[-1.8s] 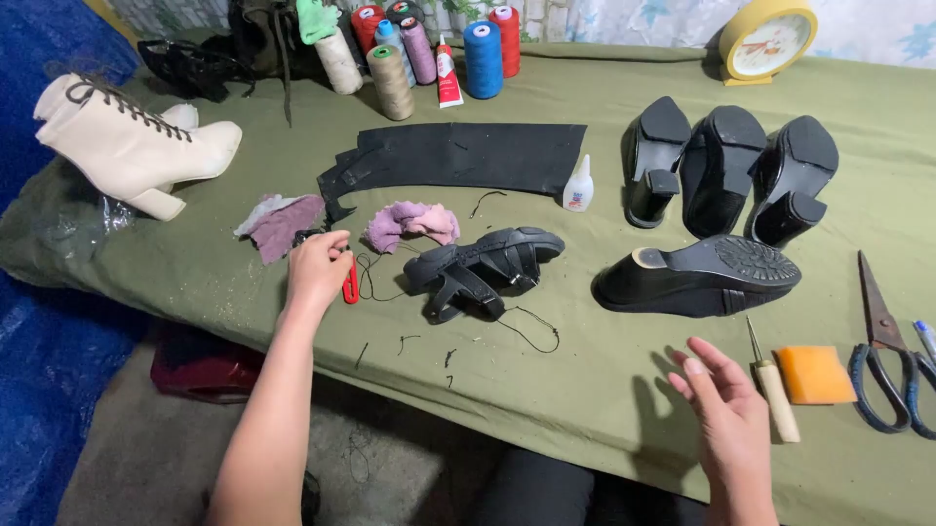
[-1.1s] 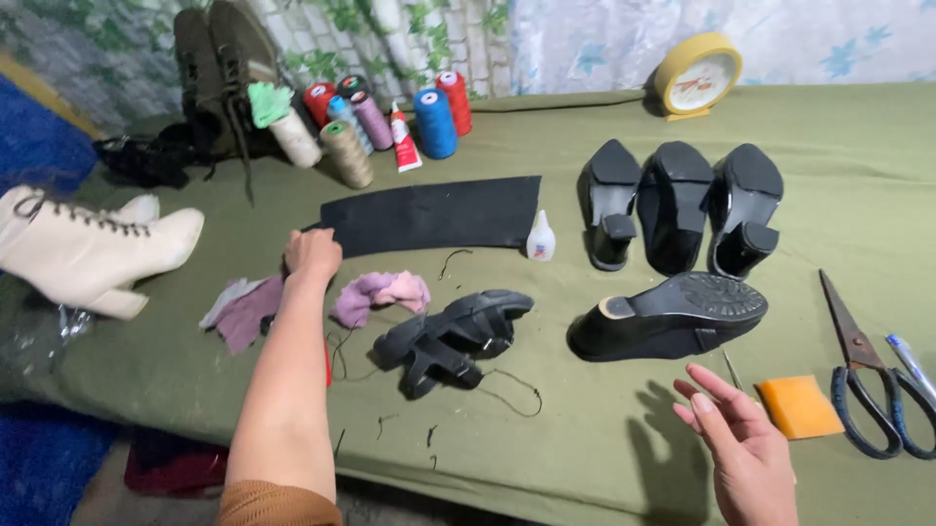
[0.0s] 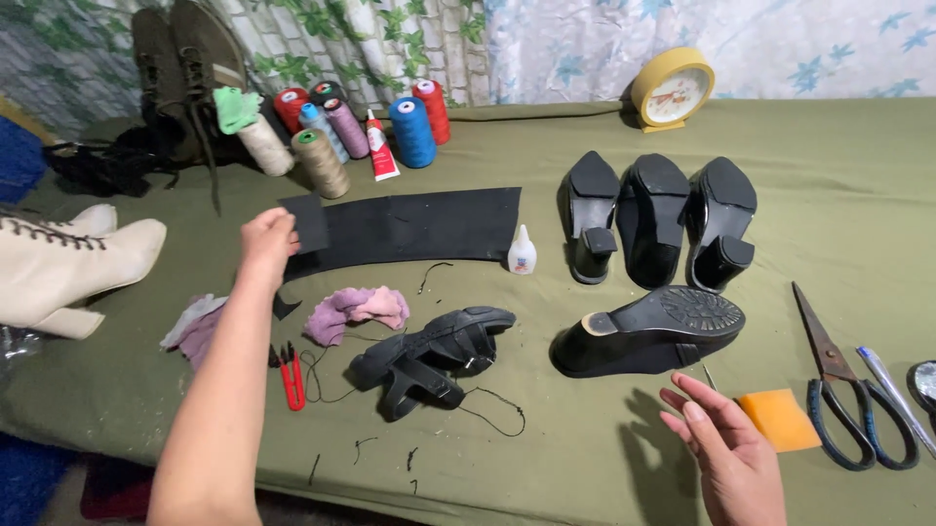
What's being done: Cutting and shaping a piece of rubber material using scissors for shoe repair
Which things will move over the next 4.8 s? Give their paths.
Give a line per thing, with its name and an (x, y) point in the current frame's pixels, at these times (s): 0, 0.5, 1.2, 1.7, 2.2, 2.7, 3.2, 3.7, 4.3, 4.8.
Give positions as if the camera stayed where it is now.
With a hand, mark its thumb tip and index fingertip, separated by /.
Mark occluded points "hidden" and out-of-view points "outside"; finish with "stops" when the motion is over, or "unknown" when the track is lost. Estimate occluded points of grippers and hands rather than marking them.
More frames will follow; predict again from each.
small black rubber piece: (304, 224) (599, 424) (715, 417) (744, 418) (738, 417) (741, 419) (730, 416) (728, 416) (749, 416) (747, 430)
left hand: (289, 218)/(293, 212) (554, 401)/(576, 400) (575, 266)/(587, 280) (596, 252)/(581, 244) (594, 254)/(597, 222) (583, 248)/(591, 225) (608, 257)/(593, 230) (611, 257)/(579, 220) (615, 244)/(602, 208) (607, 349)/(597, 338)
right hand: (689, 407)/(681, 379) (633, 435)/(564, 442) (725, 456)/(729, 456) (754, 456)/(730, 436) (746, 454)/(727, 438) (752, 457)/(727, 433) (742, 453)/(720, 435) (739, 452)/(718, 434) (757, 451)/(733, 428) (755, 465)/(739, 449)

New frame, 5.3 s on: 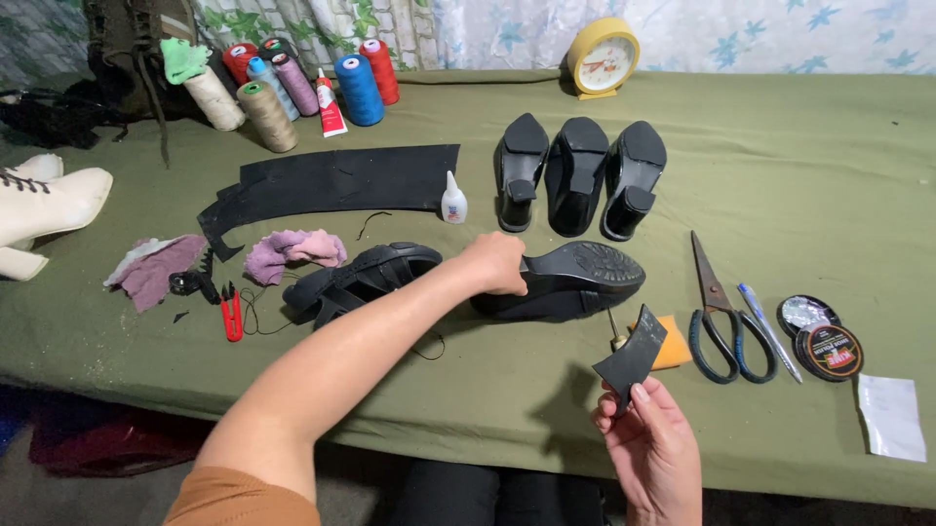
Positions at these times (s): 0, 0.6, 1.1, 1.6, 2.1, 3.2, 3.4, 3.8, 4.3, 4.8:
small black rubber piece: (632, 358) (712, 379) (754, 394) (700, 365) (685, 361) (615, 348) (604, 348) (564, 330) (546, 325) (546, 326)
black loafer with patterned sole: (563, 282) (754, 160) (713, 182) (702, 185) stops
black pointed block-heel shoe: (519, 171) (519, 171) (519, 171) (519, 171) (519, 157) (523, 280) stops
small black heel cap: (521, 191) (521, 191) (521, 191) (521, 190) (521, 189) (481, 316) (490, 308) (484, 309) stops
left hand: (524, 290)/(511, 272) (733, 181)/(699, 191) (701, 180)/(684, 184) (584, 185)/(562, 133) (533, 205)/(508, 204) (491, 339)/(479, 303) (493, 332)/(492, 296) (487, 339)/(467, 282) (484, 316)/(475, 294) (468, 320)/(471, 307)
right hand: (637, 390)/(628, 383) (705, 416)/(697, 404) (734, 407)/(708, 393) (697, 396)/(686, 386) (680, 394)/(671, 388) (614, 378)/(610, 371) (604, 377)/(598, 368) (562, 358)/(568, 355) (542, 352)/(542, 346) (545, 354)/(545, 347)

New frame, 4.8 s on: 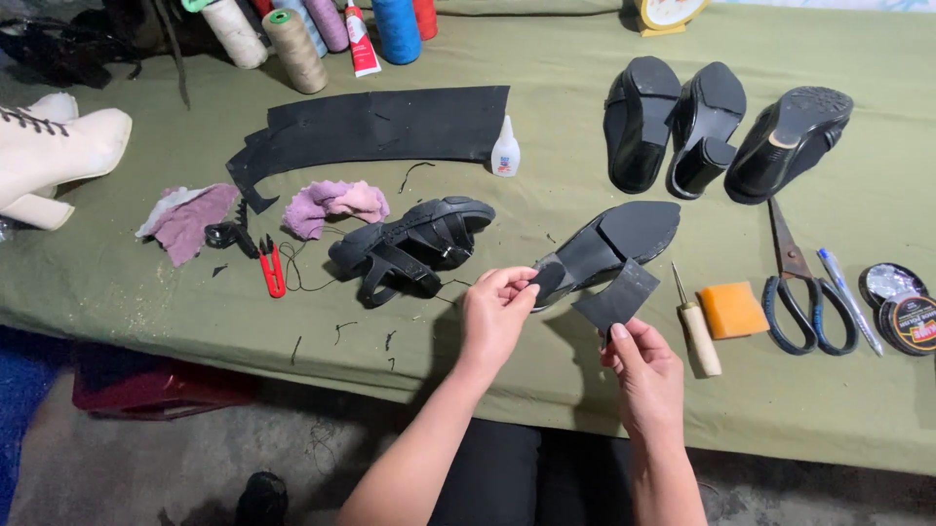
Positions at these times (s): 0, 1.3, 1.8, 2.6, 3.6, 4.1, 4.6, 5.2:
small black rubber piece: (616, 298) (614, 305) (617, 308) (601, 320) (573, 315) (597, 316) (587, 306) (605, 302)
large scissors with dark blue handles: (796, 276) (796, 276) (796, 276) (796, 276) (796, 276) (790, 271) (796, 281) (785, 399)
small black heel cap: (547, 278) (598, 318) (605, 319) (597, 327) (569, 318) (590, 321) (581, 307) (602, 303)
left hand: (533, 290)/(536, 276) (582, 320)/(584, 311) (590, 326)/(590, 305) (601, 338)/(604, 331) (577, 322)/(582, 305) (598, 328)/(598, 322) (587, 313)/(586, 299) (606, 303)/(593, 289)
right hand: (616, 328)/(613, 320) (603, 344)/(603, 337) (610, 345)/(612, 343) (606, 357)/(593, 350) (731, 336)/(735, 323) (791, 317)/(815, 301) (794, 333)/(827, 307) (713, 429)/(745, 384)

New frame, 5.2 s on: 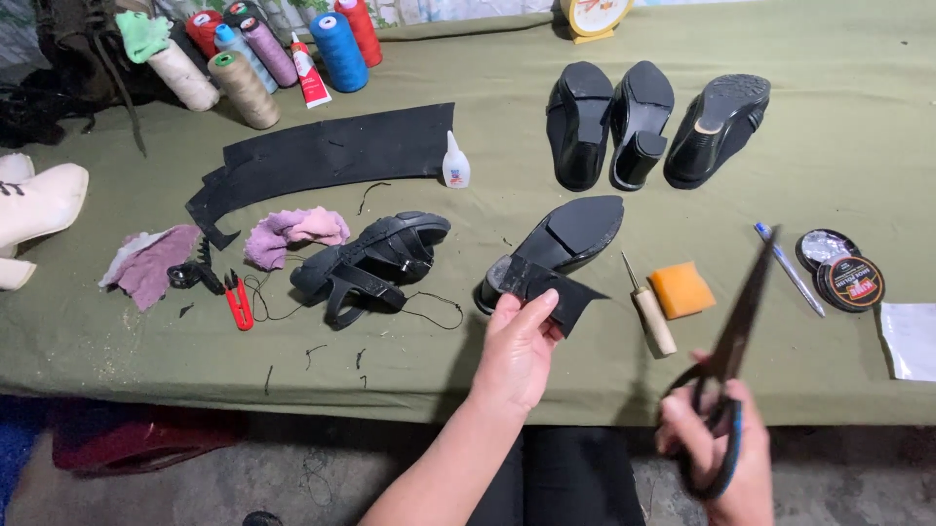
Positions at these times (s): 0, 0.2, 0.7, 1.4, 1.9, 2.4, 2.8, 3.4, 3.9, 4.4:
small black rubber piece: (553, 295) (566, 291) (613, 293) (619, 306) (622, 310) (618, 309) (617, 308) (608, 317) (528, 342) (386, 414)
large scissors with dark blue handles: (727, 365) (667, 407) (652, 405) (670, 399) (677, 398) (674, 404) (667, 401) (659, 395) (574, 416) (421, 478)
small black heel cap: (556, 297) (565, 291) (615, 293) (621, 306) (625, 311) (624, 310) (622, 308) (614, 317) (535, 342) (392, 411)
left hand: (552, 295)/(542, 284) (568, 290)/(542, 303) (622, 294)/(613, 304) (627, 310)/(605, 317) (631, 311)/(610, 317) (629, 313)/(608, 311) (629, 312)/(609, 304) (623, 318)/(610, 304) (539, 345)/(529, 327) (397, 415)/(380, 432)
right hand: (667, 403)/(694, 357) (639, 448)/(627, 404) (639, 457)/(597, 418) (663, 441)/(614, 382) (674, 441)/(619, 378) (667, 437)/(618, 396) (656, 432)/(616, 404) (665, 431)/(609, 394) (589, 448)/(542, 409) (443, 493)/(428, 478)

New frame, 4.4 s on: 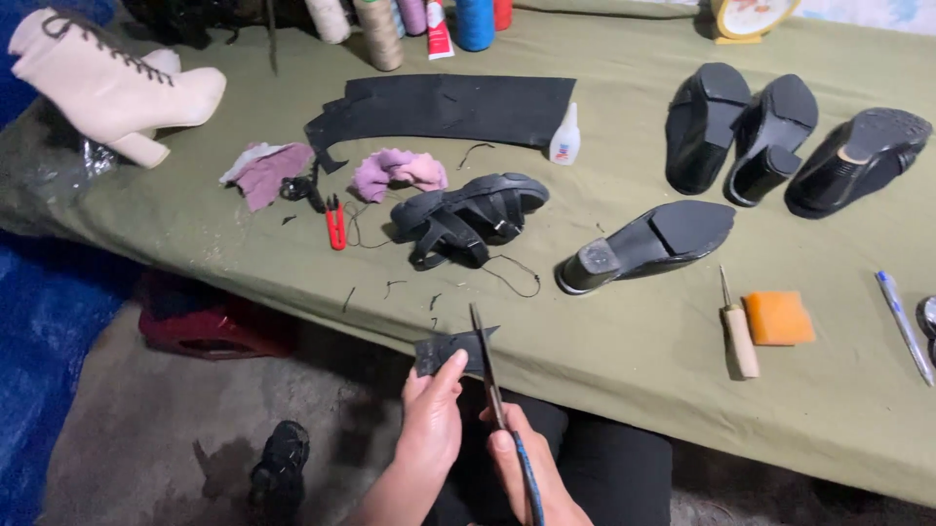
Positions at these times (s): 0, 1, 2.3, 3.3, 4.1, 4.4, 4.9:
small black rubber piece: (450, 354) (362, 393) (379, 291) (390, 285) (414, 296) stops
large scissors with dark blue handles: (497, 406) (413, 428) (416, 325) (444, 355) (468, 379) stops
small black heel cap: (456, 352) (369, 392) (388, 288) (396, 285) (418, 306) stops
left hand: (461, 358)/(441, 368) (369, 395)/(355, 397) (392, 283)/(383, 294) (398, 283)/(376, 301) (425, 311)/(424, 283) (425, 311)/(426, 284) (426, 315)/(429, 289)
right hand: (500, 433)/(481, 420) (407, 443)/(413, 457) (413, 329)/(407, 357) (447, 377)/(428, 362) (481, 410)/(447, 371) stops

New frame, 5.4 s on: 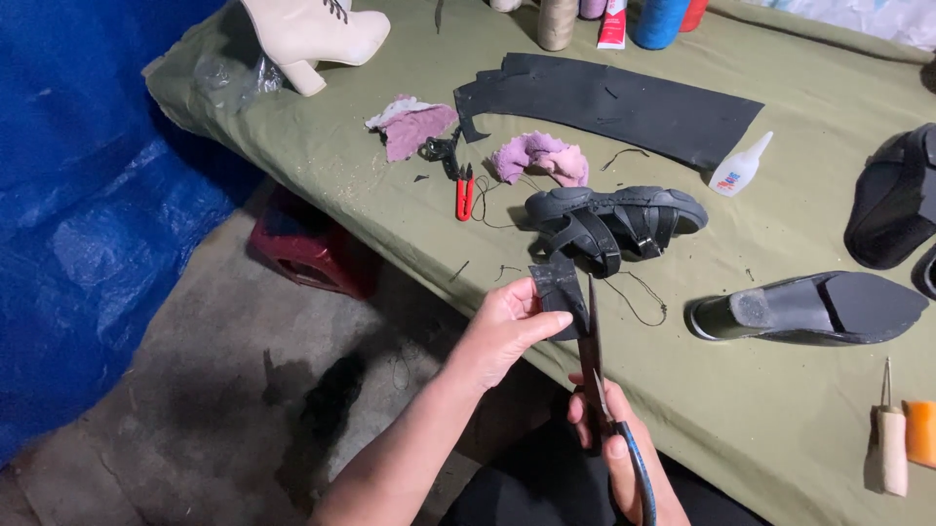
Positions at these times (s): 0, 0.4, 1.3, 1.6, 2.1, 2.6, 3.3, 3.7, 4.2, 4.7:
small black rubber piece: (559, 298) (555, 298) (518, 258) (511, 256) (528, 266) (549, 287) (580, 296) (581, 303) stops
large scissors with dark blue handles: (597, 397) (593, 395) (554, 336) (546, 327) (560, 349) (576, 363) (598, 393) (597, 384) stops
small black heel cap: (559, 311) (556, 309) (520, 265) (512, 263) (525, 276) (545, 296) (574, 307) (575, 313) stops
left hand: (569, 318)/(577, 291) (565, 316)/(570, 288) (526, 272)/(527, 259) (517, 268)/(516, 256) (527, 283)/(532, 272) (545, 307)/(556, 293) (571, 319)/(576, 311) (570, 323)/(577, 316) (568, 323)/(560, 315) (567, 325)/(566, 319)
right hand: (620, 440)/(568, 382) (607, 432)/(566, 393) (556, 352)/(537, 359) (548, 336)/(526, 351) (572, 375)/(540, 353) (588, 396)/(551, 354) (607, 434)/(576, 358) (606, 420)/(574, 356) (608, 416)/(567, 371) (612, 427)/(570, 365)

